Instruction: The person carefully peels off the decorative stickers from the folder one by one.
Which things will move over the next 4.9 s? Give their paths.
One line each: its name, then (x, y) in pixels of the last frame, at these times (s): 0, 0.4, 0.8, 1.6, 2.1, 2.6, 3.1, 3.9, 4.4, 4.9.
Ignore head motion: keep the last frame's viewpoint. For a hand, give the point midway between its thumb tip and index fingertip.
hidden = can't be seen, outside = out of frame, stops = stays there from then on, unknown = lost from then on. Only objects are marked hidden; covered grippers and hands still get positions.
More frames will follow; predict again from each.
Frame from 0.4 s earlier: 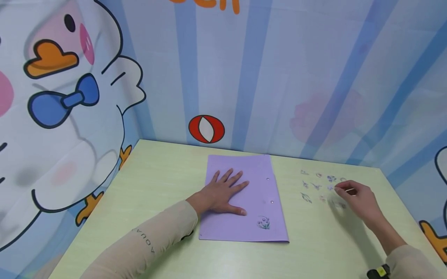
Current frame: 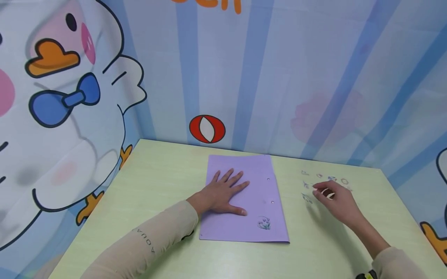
green and purple flower sticker: (264, 223) (264, 223) (264, 223) (263, 224) (264, 224) (263, 224) (269, 225) (294, 193) (308, 204) (320, 215)
right hand: (306, 186) (282, 198) (268, 210) (261, 217) (263, 216) (265, 214) (269, 212) (293, 188) (305, 198) (315, 206)

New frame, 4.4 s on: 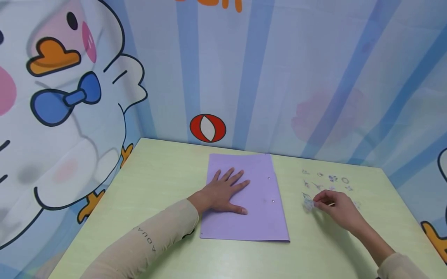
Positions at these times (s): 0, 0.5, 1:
green and purple flower sticker: (309, 204) (321, 215) (323, 215)
right hand: (306, 198) (315, 205) (315, 206)

